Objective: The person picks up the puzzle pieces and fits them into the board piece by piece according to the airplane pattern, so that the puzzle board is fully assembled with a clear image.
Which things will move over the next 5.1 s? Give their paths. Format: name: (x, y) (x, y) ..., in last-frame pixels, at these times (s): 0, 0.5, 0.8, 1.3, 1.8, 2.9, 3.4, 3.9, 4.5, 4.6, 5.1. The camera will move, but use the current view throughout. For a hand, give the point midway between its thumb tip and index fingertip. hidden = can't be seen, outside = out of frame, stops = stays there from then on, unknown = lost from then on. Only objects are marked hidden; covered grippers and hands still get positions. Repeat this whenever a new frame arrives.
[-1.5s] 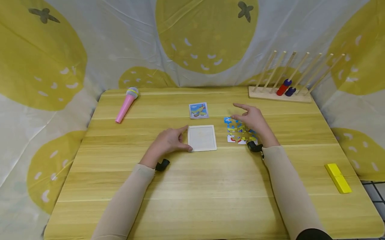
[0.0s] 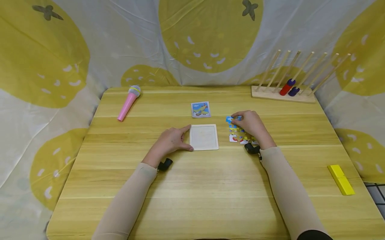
blue puzzle piece with white cloud: (229, 119) (228, 120) (205, 129) (195, 131) stops
blue sky puzzle piece: (239, 118) (239, 118) (239, 118) (239, 118) (239, 118) (241, 119) (241, 119) (241, 118) (207, 127) (206, 127) (205, 129)
right hand: (227, 119) (225, 120) (203, 127) (193, 130) (197, 124) (240, 119) (240, 119) (240, 118) (206, 128) (204, 128) (201, 129)

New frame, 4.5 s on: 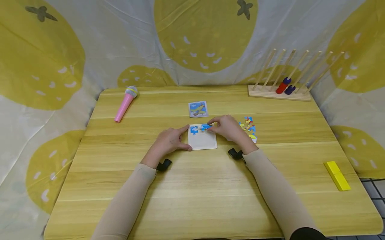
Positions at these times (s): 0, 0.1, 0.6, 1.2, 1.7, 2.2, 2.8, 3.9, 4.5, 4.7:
puzzle piece with red airplane tail: (249, 120) (249, 120) (249, 120) (249, 120) (249, 120) (249, 119) (249, 120) (245, 118) (211, 130) (211, 130)
right hand: (203, 127) (202, 128) (199, 129) (198, 129) (245, 114) (248, 118) (246, 118) (241, 117) (208, 129) (207, 129)

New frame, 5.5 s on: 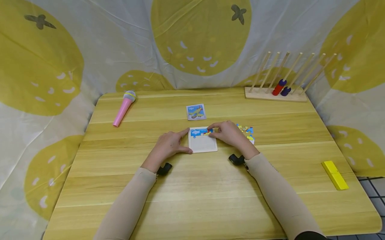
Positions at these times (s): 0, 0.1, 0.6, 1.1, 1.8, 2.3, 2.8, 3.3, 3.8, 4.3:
blue and yellow airplane-nose puzzle piece: (229, 129) (229, 129) (229, 129) (229, 129) (228, 129) (228, 129) (203, 136) (196, 140) stops
right hand: (204, 132) (204, 133) (222, 122) (228, 128) (227, 129) (226, 129) (201, 137) (193, 140) stops

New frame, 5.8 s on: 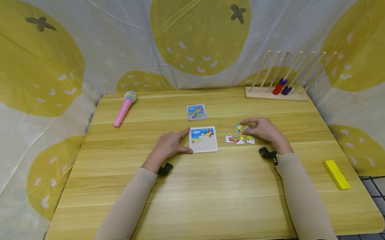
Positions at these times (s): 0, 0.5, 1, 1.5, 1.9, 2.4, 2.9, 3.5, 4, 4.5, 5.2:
yellow airplane-body puzzle piece: (240, 127) (240, 127) (240, 127) (216, 133) (204, 139) stops
right hand: (237, 128) (237, 128) (237, 128) (215, 133) (200, 139) (199, 139) (199, 139) (248, 126) stops

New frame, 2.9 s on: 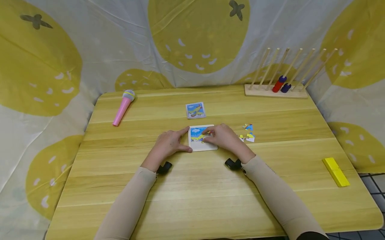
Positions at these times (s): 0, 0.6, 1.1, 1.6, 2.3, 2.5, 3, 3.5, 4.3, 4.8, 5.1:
blue puzzle piece with yellow wing tip: (249, 127) (249, 127) (249, 128) (248, 127) (246, 125) (243, 124) (218, 130) (211, 135) stops
right hand: (198, 138) (248, 124) (247, 126) (247, 127) (246, 126) (242, 125) (216, 131) (208, 136) (204, 138) (206, 136) (226, 130)

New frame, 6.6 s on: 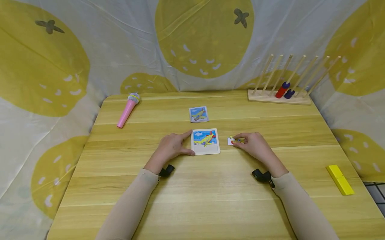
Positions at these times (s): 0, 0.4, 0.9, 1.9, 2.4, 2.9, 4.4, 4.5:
white puzzle piece with red patch: (232, 141) (212, 144) (198, 148) stops
right hand: (229, 142) (211, 145) (196, 149) (193, 149) (193, 148) (237, 137) (240, 143) (240, 143)

